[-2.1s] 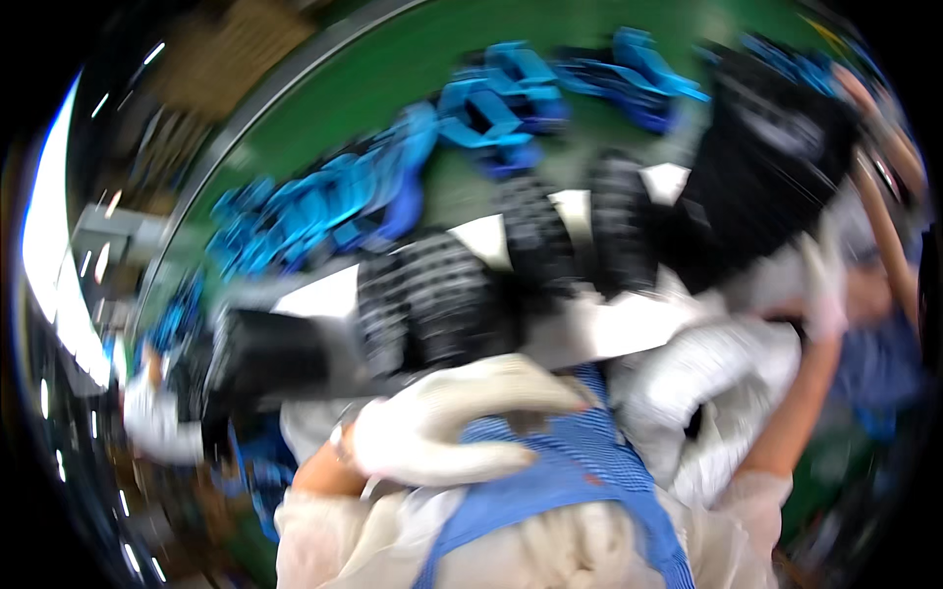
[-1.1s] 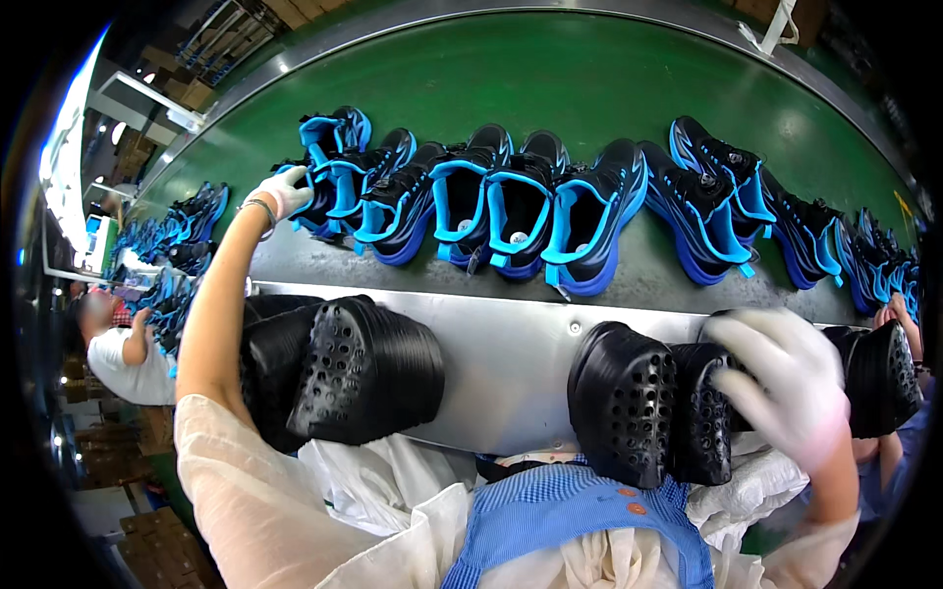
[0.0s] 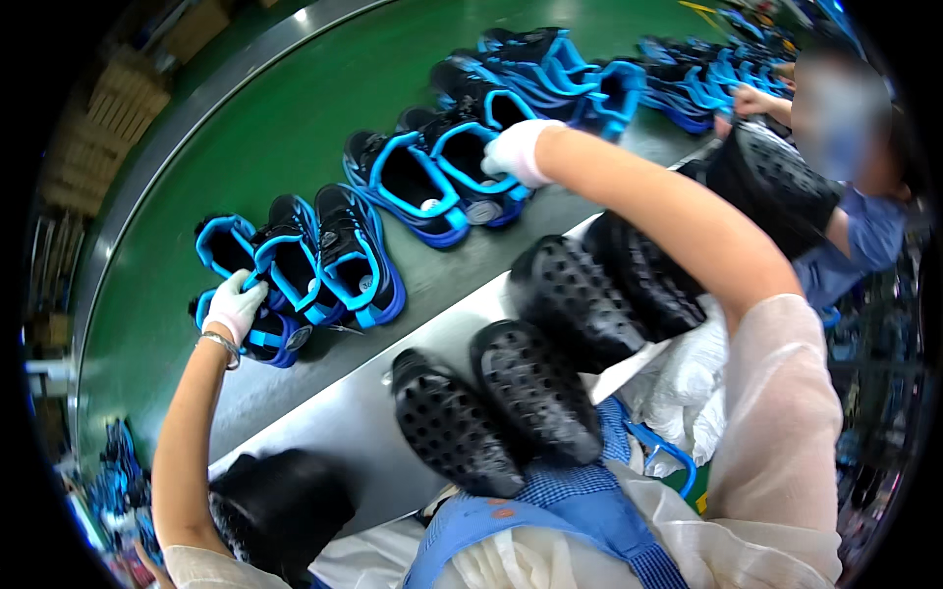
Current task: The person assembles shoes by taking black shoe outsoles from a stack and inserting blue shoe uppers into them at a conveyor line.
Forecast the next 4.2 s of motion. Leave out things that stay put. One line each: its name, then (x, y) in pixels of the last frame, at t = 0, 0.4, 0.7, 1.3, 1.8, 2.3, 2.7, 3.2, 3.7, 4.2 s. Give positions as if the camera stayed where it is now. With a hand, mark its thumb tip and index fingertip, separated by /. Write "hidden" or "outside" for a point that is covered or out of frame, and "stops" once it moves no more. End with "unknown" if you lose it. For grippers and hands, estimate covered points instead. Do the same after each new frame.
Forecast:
black perforated shoe insert: (781, 169) (781, 169) (754, 146) (750, 143) (648, 113) (282, 363) (255, 345) hidden hidden hidden
black and blue sneaker: (253, 330) (244, 333) (251, 341) (244, 342) (232, 334) (232, 334) (229, 343) (238, 334) (238, 341) (223, 347)
black and blue sneaker: (408, 188) (387, 162) stops
black and blue sneaker: (469, 169) (453, 145) stops
black and blue sneaker: (494, 112) (480, 87) stops
black and blue sneaker: (523, 85) (543, 62) stops
black and blue sneaker: (538, 56) (571, 38) stops
left hand: (264, 285)/(259, 293) (250, 293)/(246, 294) (268, 299)/(252, 290) (268, 326)/(240, 307) (265, 314)/(250, 266) (229, 392)/(231, 365) (256, 401)/(233, 395) (279, 383)/(245, 387) (273, 385)/(244, 389) (254, 378)/(238, 383)
right hand: (524, 180)/(504, 180) (786, 128)/(777, 95) (834, 196)/(826, 148) (832, 197)/(821, 153) (824, 281)/(819, 172) (282, 424)/(289, 375) (229, 385)/(254, 346) (247, 362)/(247, 357) (244, 359)/(236, 350) (232, 380)/(236, 369)

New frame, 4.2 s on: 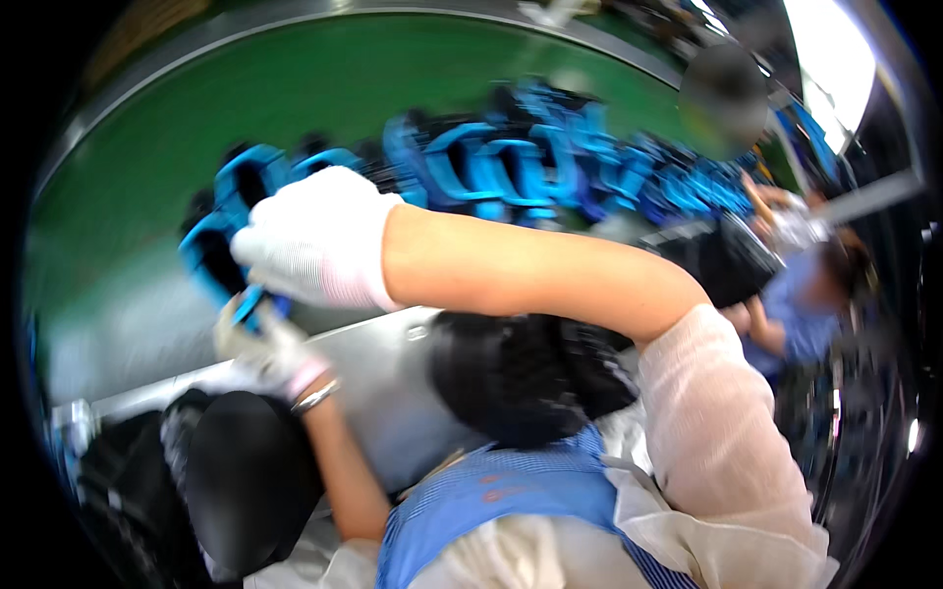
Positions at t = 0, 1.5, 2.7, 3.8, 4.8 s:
black perforated shoe insert: hidden (694, 238) (335, 283) (197, 238) hidden
black and blue sneaker: (218, 258) (168, 280) (147, 326) stops
black and blue sneaker: (253, 184) (253, 184) (253, 184) (198, 229) (195, 229)
left hand: (261, 300)/(237, 299) (199, 276)/(171, 276) (333, 282)/(325, 245) (238, 273)/(216, 268) (215, 275)/(192, 266)
right hand: (289, 273)/(291, 266) (711, 281)/(715, 265) (414, 322)/(434, 271) (190, 225)/(224, 207) (184, 234)/(191, 219)

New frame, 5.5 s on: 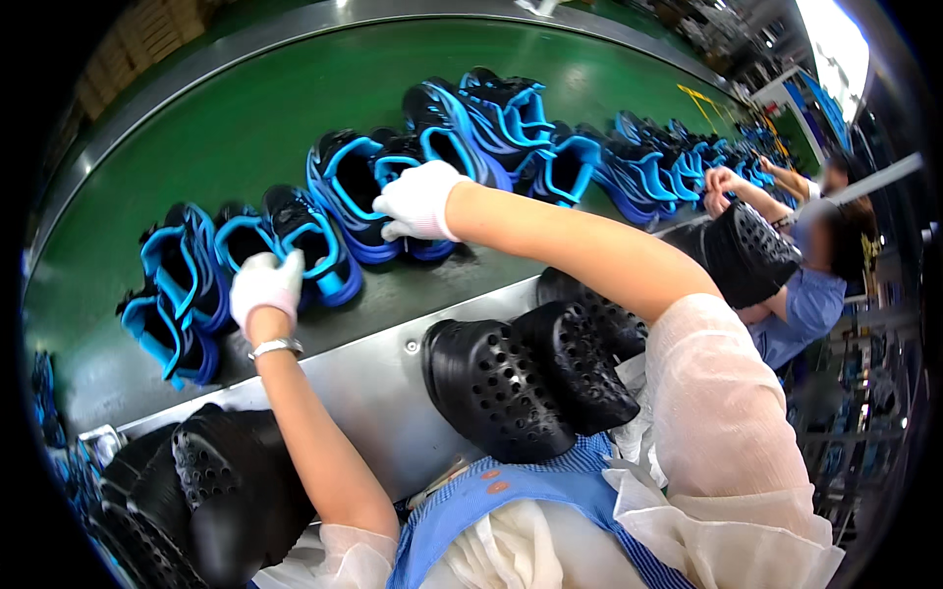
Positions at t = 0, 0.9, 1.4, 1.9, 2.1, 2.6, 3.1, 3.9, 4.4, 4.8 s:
black perforated shoe insert: (759, 243) (746, 237) (747, 241) (768, 198) (583, 238) (291, 311) (231, 254) hidden hidden hidden
black and blue sneaker: (248, 247) (258, 249) (238, 256) (238, 256) (238, 256) (238, 256) (240, 258) (238, 267) (233, 265) (225, 270)
black and blue sneaker: (410, 199) (393, 184) stops
left hand: (294, 254)/(276, 272) (280, 278)/(256, 261) (291, 279)/(275, 265) (252, 286)/(234, 258) (434, 259)/(426, 185) (224, 310)/(254, 290) (271, 296)/(247, 290) (270, 298)/(243, 299) (273, 293)/(244, 297) (328, 277)/(242, 282)
right hand: (392, 238)/(398, 217) (777, 267)/(783, 240) (773, 276)/(783, 241) (797, 272)/(814, 233) (679, 323)/(685, 251) (307, 344)/(336, 301) (229, 243)/(256, 224) (237, 281)/(250, 267) (241, 270)/(241, 264) (225, 250)/(240, 235)

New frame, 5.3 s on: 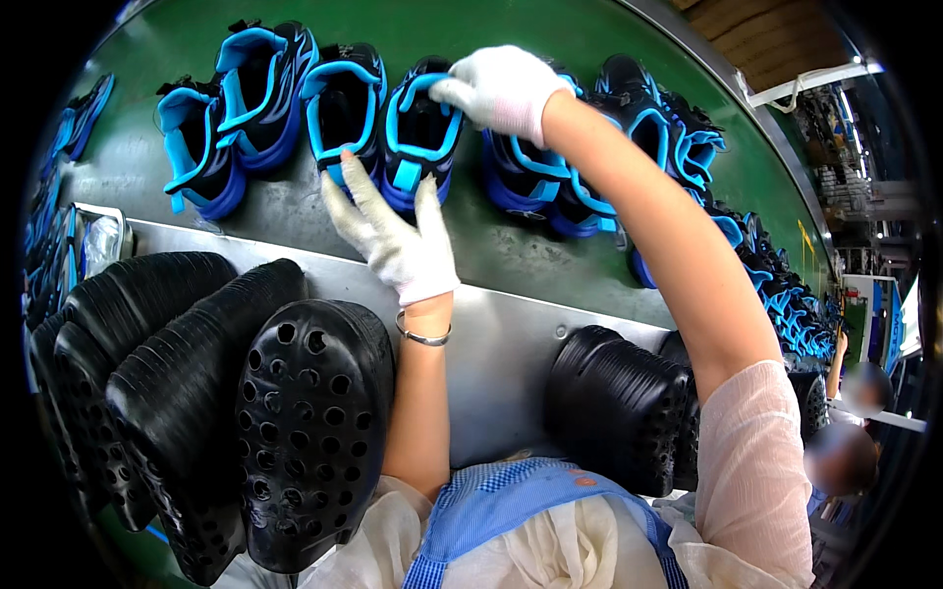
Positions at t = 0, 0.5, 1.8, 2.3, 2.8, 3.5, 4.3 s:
black perforated shoe insert: hidden hidden (807, 403) (835, 388) (469, 253) hidden hidden
black and blue sneaker: (345, 115) (347, 108) (244, 85) stops
black and blue sneaker: (421, 135) (428, 121) (309, 79) stops
black and blue sneaker: (522, 162) (522, 162) (446, 129) (420, 106) (420, 106) (412, 108) (429, 103)
left hand: (431, 183)/(346, 154) (454, 160)/(368, 139) (429, 175)/(402, 129) (491, 175)/(453, 111) (385, 179)/(428, 158) (450, 191)/(421, 155) (460, 182)/(428, 146)
right hand: (432, 94)/(463, 101) (621, 179)/(609, 160) (813, 432)/(825, 417) (822, 448)/(855, 409) (510, 308)/(541, 246) (426, 125)/(455, 122) (442, 110)/(446, 109)

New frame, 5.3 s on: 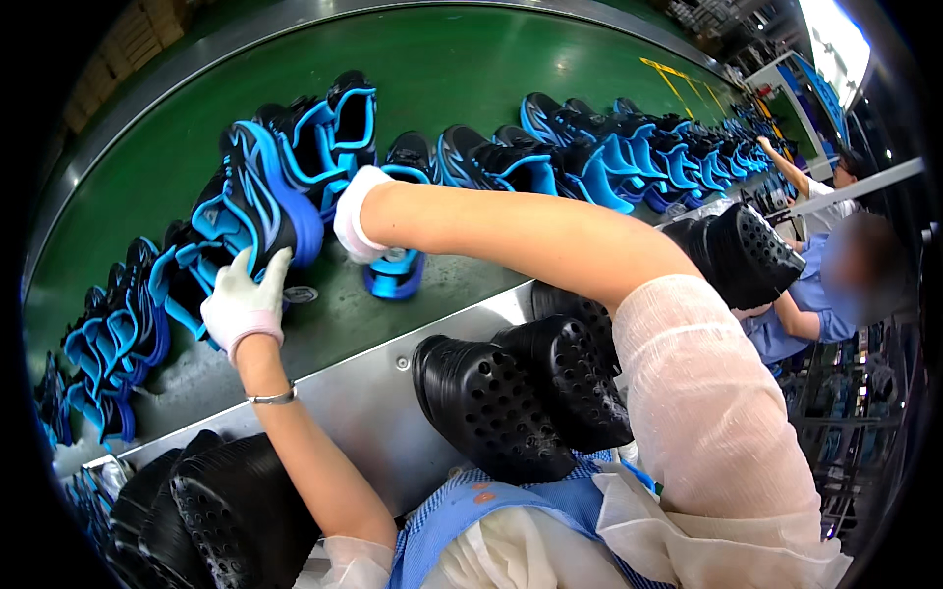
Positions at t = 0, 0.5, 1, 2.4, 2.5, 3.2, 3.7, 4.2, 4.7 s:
black perforated shoe insert: (763, 247) (763, 247) (763, 247) (763, 247) (763, 247) (713, 244) (724, 241) (799, 222) (226, 378)
black and blue sneaker: (211, 265) (218, 275) (214, 258) hidden hidden hidden hidden hidden (131, 382)
black and blue sneaker: (262, 199) (258, 202) (260, 206) (193, 232) stops
black and blue sneaker: (299, 152) (299, 152) (332, 195) (249, 219) stops
black and blue sneaker: (348, 125) (348, 125) (373, 145) (302, 180) stops
black and blue sneaker: (398, 221) (435, 196) (445, 221) stops
left hand: (284, 254)/(244, 254) (283, 256)/(250, 263) (305, 264)/(280, 271) (243, 323)/(227, 302) (245, 325)/(230, 305) (270, 313)/(258, 295) (266, 319)/(258, 302) (306, 325)/(303, 251) (223, 382)/(224, 345)
right hand: (372, 243)/(384, 239) (389, 153)/(384, 136) (365, 240)/(376, 200) (768, 274)/(771, 244) (785, 263)/(782, 238) (727, 286)/(727, 262) (751, 282)/(751, 265) (812, 250)/(822, 202) (256, 418)/(256, 361)

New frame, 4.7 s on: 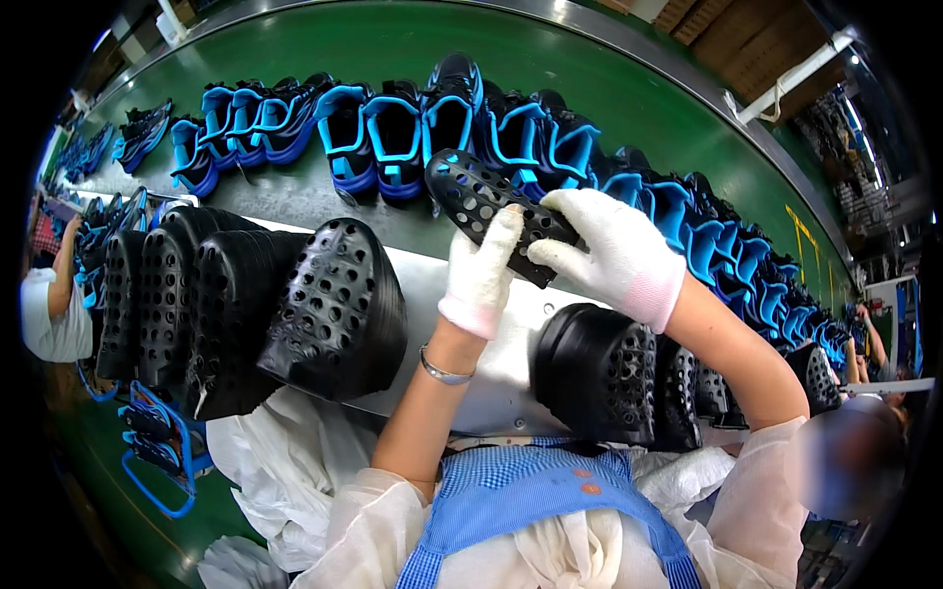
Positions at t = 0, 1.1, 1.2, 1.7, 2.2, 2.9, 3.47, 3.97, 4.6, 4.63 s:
black and blue sneaker: (398, 143) (389, 122) (397, 124) (387, 131) (381, 132) (381, 132) (381, 132) (381, 132) hidden hidden
black and blue sneaker: (452, 115) (452, 115) (452, 115) (452, 115) (452, 115) (465, 145) (454, 159) (460, 170) (410, 162) (403, 161)
black and blue sneaker: (513, 140) (513, 140) (513, 140) (513, 140) (518, 146) (527, 154) (534, 145) stops
left hand: (511, 211)/(514, 193) (426, 175)/(394, 155) (431, 175)/(400, 152) (418, 173)/(387, 157) (447, 177)/(417, 145) (501, 187)/(475, 182) (470, 125)/(451, 107) (467, 120)/(447, 122) (447, 177)/(408, 165) (447, 177)/(413, 169)
right hand: (536, 250)/(557, 219) (400, 135)/(401, 131) (404, 137)/(404, 131) (399, 146)/(393, 135) (438, 131)/(462, 133) (536, 191)/(555, 186) (497, 203)/(499, 190) (518, 219)/(515, 202) (848, 411)/(855, 401) (846, 415)/(852, 404)

